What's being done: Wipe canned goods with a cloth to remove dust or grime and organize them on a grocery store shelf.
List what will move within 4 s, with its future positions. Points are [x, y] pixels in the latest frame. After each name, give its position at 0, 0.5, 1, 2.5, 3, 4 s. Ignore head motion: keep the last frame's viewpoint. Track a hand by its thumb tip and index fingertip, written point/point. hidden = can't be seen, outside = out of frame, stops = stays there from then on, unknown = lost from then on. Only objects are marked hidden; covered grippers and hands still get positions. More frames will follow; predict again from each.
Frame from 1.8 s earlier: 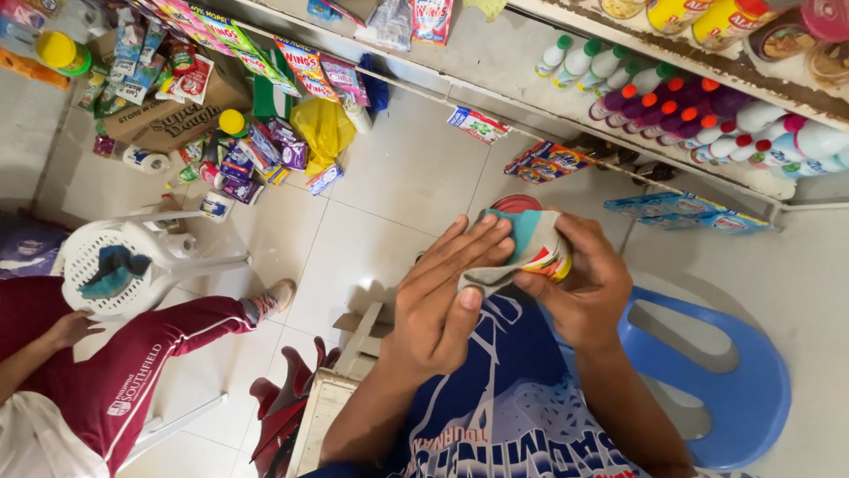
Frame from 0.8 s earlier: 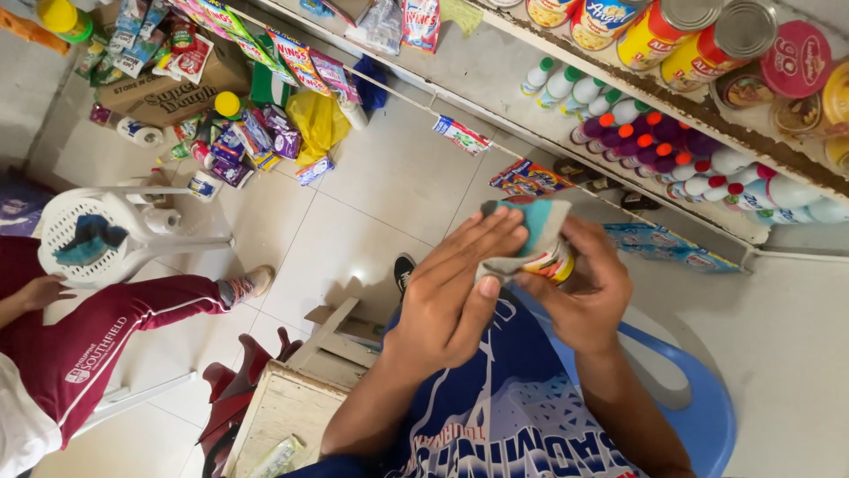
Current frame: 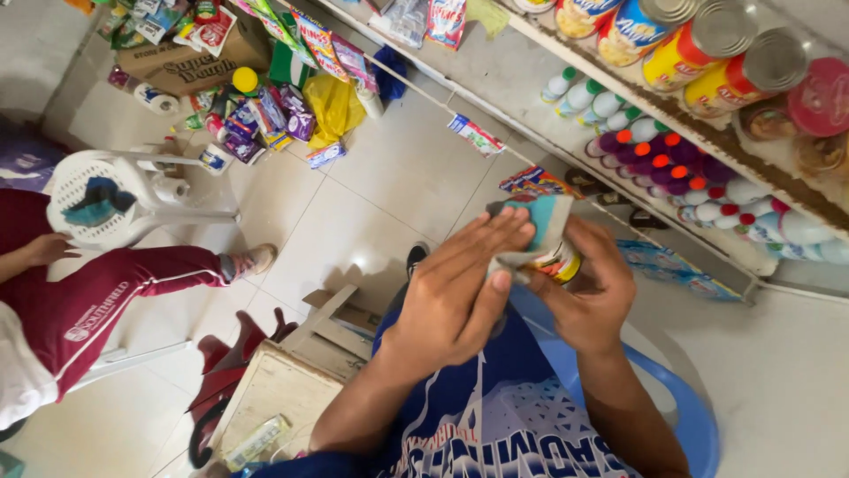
red, white and yellow Fiesta can: [552, 255] [483, 266] [469, 264] [493, 231] [493, 229] [478, 240]
teal and grey cloth: [533, 230] [464, 220] [448, 215] [447, 215] [443, 205] [438, 199]
left hand: [506, 266]/[533, 226] [432, 245]/[467, 214] [411, 245]/[453, 216] [404, 244]/[448, 214] [401, 234]/[444, 206] [401, 225]/[440, 200]
right hand: [511, 273]/[554, 224] [444, 278]/[496, 229] [437, 277]/[483, 229] [451, 257]/[501, 208] [454, 252]/[502, 200] [448, 262]/[494, 208]

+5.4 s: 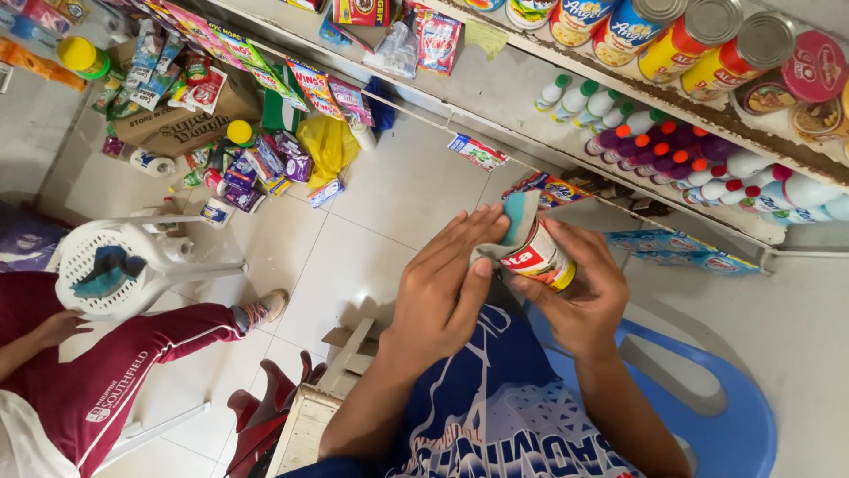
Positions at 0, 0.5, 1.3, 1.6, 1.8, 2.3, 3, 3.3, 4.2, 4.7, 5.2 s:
red, white and yellow Fiesta can: [536, 258] [536, 259] [532, 264] [530, 267] [527, 268] [532, 265] [535, 265] [534, 265] [530, 258] [501, 266] [507, 271]
teal and grey cloth: [511, 226] [510, 228] [518, 228] [518, 229] [514, 230] [521, 229] [523, 231] [523, 232] [507, 234] [473, 227] [484, 235]
left hand: [488, 258]/[511, 219] [483, 263]/[508, 225] [493, 264]/[517, 223] [489, 266]/[515, 226] [491, 263]/[515, 225] [497, 261]/[519, 222] [496, 263]/[523, 223] [495, 263]/[522, 223] [483, 251]/[515, 212] [465, 254]/[482, 192] [462, 288]/[486, 202]
right hand: [506, 280]/[544, 223] [505, 281]/[545, 223] [504, 284]/[540, 232] [500, 290]/[537, 235] [498, 290]/[534, 236] [504, 285]/[541, 232] [503, 287]/[540, 235] [503, 285]/[540, 232] [501, 283]/[542, 223] [481, 311]/[518, 237] [492, 325]/[515, 242]

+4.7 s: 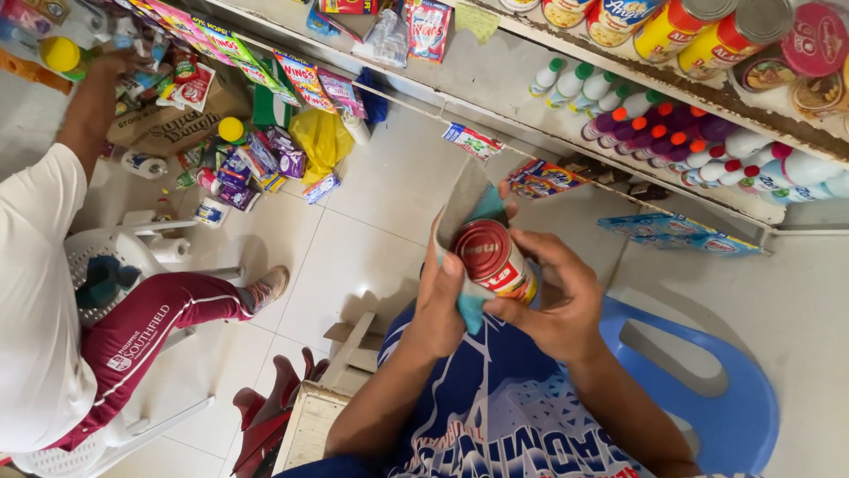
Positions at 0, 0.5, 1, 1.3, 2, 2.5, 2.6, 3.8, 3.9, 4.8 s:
red, white and yellow Fiesta can: [496, 262] [502, 267] [524, 247] [485, 269] [551, 244] [556, 256] [552, 262] [583, 247] [570, 261] [546, 274]
teal and grey cloth: [466, 223] [476, 230] [493, 261] [466, 237] [497, 250] [501, 251] [497, 251] [500, 252] [494, 257] [479, 255]
left hand: [458, 250]/[475, 186] [454, 285]/[478, 197] [492, 296]/[484, 196] [440, 264]/[479, 199] [467, 233]/[512, 232] [479, 233]/[506, 242] [473, 230]/[502, 245] [476, 237]/[494, 272] [477, 237]/[493, 271] [455, 230]/[470, 271]
right hand: [477, 308]/[513, 232] [488, 322]/[510, 237] [499, 290]/[526, 226] [467, 318]/[485, 239] [500, 267]/[585, 213] [509, 274]/[570, 225] [505, 279]/[569, 231] [535, 265]/[617, 220] [524, 279]/[603, 229] [505, 289]/[571, 242]

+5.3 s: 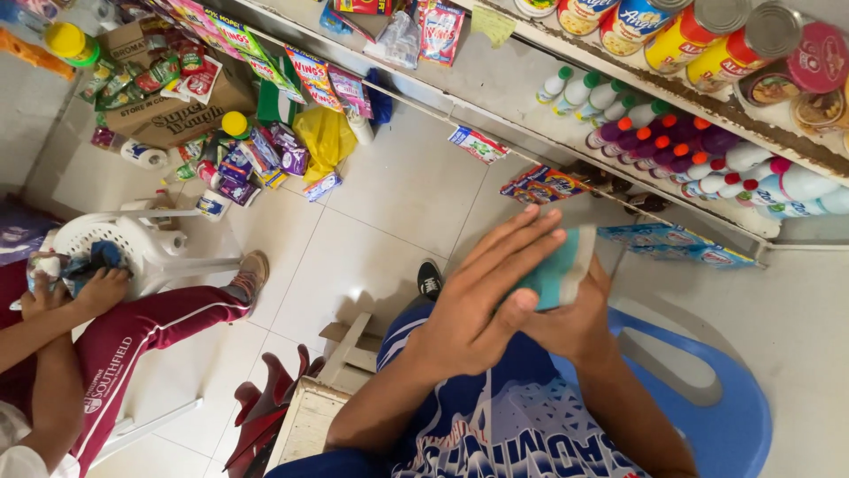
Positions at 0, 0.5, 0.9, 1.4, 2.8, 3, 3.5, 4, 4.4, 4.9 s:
red, white and yellow Fiesta can: [556, 272] [559, 272] [561, 272] [557, 273] [576, 260] [585, 256] [580, 268] [548, 283] hidden hidden
teal and grey cloth: [554, 267] [550, 262] [547, 255] [549, 238] [569, 234] [572, 231] [582, 239] [555, 236] [521, 245] [576, 257]
left hand: [533, 293]/[563, 239] [555, 291]/[560, 240] [547, 277]/[553, 242] [549, 286]/[558, 234] [551, 274]/[561, 232] [554, 277]/[564, 232] [563, 295]/[576, 247] [554, 265]/[552, 204] [556, 256]/[527, 185] [581, 307]/[573, 236]
right hand: [501, 292]/[539, 233] [521, 282]/[542, 245] [504, 277]/[539, 222] [521, 266]/[550, 222] [542, 271]/[565, 205] [547, 270]/[576, 204] [534, 263]/[566, 202] [521, 267]/[531, 240] [506, 282]/[523, 267] [547, 280]/[557, 245]

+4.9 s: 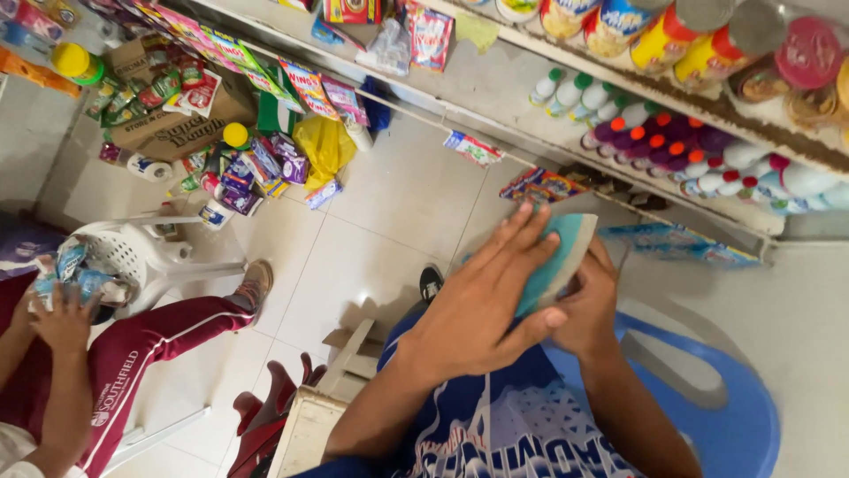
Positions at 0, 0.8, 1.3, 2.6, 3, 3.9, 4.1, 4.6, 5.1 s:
teal and grey cloth: [553, 260] [515, 263] [480, 276] [441, 321] [432, 324] [417, 310] [391, 318] [406, 314] [404, 304]
left hand: [559, 309]/[551, 240] [528, 284]/[507, 207] [494, 303]/[486, 240] [444, 373]/[402, 318] [443, 343]/[376, 330] [447, 352]/[370, 287] [437, 356]/[337, 308] [448, 344]/[344, 312] [441, 330]/[354, 305]
right hand: [532, 285]/[542, 250] [494, 287]/[509, 266] [459, 299]/[469, 247] [463, 292]/[441, 239] [464, 299]/[435, 237] [479, 280]/[458, 250] [471, 286]/[444, 256] [458, 280]/[441, 232] [462, 282]/[429, 237]

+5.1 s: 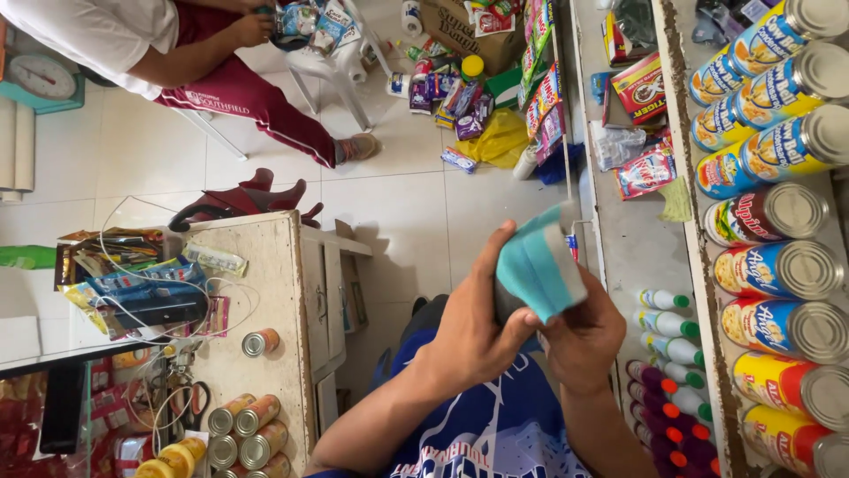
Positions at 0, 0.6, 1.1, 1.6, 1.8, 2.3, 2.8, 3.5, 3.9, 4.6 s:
red, white and yellow Fiesta can: hidden [553, 300] [533, 290] [501, 268] [531, 275] [470, 302] [547, 314] [628, 308] [646, 315] [635, 317]
teal and grey cloth: [537, 270] [539, 280] [528, 283] [488, 293] [503, 296] [453, 276] [489, 272] [519, 319] [543, 320] [590, 270]
left hand: [538, 313]/[505, 229] [572, 326]/[556, 254] [560, 338]/[527, 238] [460, 304]/[468, 213] [518, 324]/[494, 230] [518, 356]/[504, 266] [468, 280]/[517, 271] [482, 302]/[529, 301] [535, 291]/[562, 303] [587, 239]/[588, 283]
right hand: [544, 316]/[560, 268] [551, 333]/[546, 277] [530, 330]/[549, 276] [496, 307]/[507, 252] [513, 322]/[529, 265] [471, 346]/[476, 283] [503, 350]/[569, 290] [579, 320]/[668, 291] [598, 314]/[684, 303] [593, 296]/[680, 321]

